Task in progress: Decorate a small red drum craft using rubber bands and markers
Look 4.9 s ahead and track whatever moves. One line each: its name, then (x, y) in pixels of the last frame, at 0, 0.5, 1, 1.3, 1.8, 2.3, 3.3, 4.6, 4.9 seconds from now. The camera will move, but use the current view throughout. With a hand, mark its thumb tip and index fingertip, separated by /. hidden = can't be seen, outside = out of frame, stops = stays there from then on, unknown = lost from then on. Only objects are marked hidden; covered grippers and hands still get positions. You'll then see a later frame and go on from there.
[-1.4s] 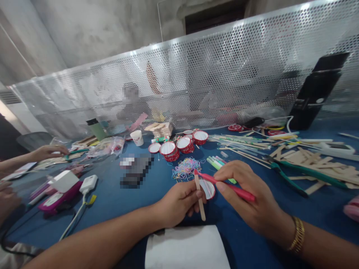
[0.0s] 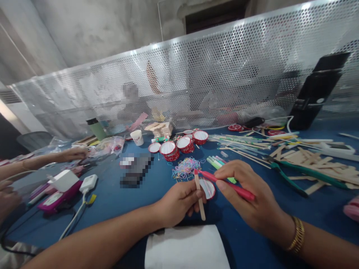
red marker: (227, 185) (225, 189) (226, 185) (226, 186) (227, 186) (227, 188) (227, 187) (228, 179) (231, 177)
right hand: (220, 183)/(217, 184) (219, 185)/(216, 186) (219, 184)/(216, 184) (219, 184)/(217, 184) (220, 183)/(218, 183) (220, 185)/(218, 186) (220, 184)/(218, 184) (221, 180)/(216, 175) (220, 181)/(213, 174)

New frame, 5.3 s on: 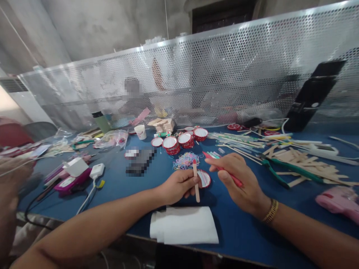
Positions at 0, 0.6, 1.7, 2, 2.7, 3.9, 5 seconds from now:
wooden craft stick: (196, 182) (191, 175) (190, 174) (190, 174) (190, 174) (191, 178) (191, 177)
red marker: (224, 170) (219, 173) (217, 173) (218, 176) (209, 175) stops
left hand: (203, 177)/(200, 187) (199, 173)/(196, 183) (195, 169)/(194, 178) (195, 168)/(193, 178) (195, 168)/(193, 178) (195, 173)/(194, 183) (196, 172)/(193, 183)
right hand: (219, 171)/(207, 162) (214, 176)/(209, 165) (211, 175)/(205, 166) (211, 176)/(205, 168) (202, 173)/(197, 167) (203, 173)/(203, 173) (203, 174)/(202, 174)

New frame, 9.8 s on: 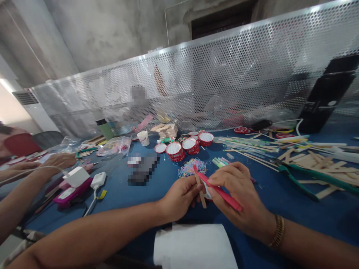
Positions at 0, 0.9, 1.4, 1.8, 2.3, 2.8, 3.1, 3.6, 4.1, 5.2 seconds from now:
red marker: (220, 191) (220, 189) (221, 190) (220, 191) (220, 191) (223, 189) (222, 190) (222, 188) (221, 188) (230, 151)
right hand: (212, 188)/(210, 189) (213, 186)/(212, 186) (214, 187)/(211, 186) (212, 189)/(211, 188) (212, 188)/(211, 187) (214, 186)/(214, 185) (214, 187)/(212, 187) (213, 186)/(212, 185) (213, 187)/(211, 184) (232, 161)/(223, 154)

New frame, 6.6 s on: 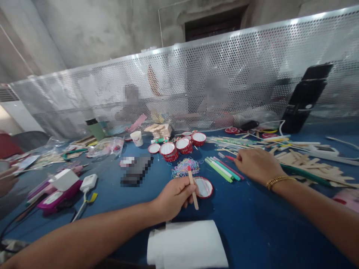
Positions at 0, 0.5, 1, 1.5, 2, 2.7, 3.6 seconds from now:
pinkish-purple marker: (229, 168) (229, 168) (229, 168) (229, 168) (222, 163) (222, 156) (241, 150)
right hand: (237, 158)/(241, 163) (233, 162)/(238, 167) (228, 157)/(232, 160) (228, 166)/(231, 171) (225, 167)/(232, 172) (227, 161)/(232, 165) (240, 151)/(246, 149)

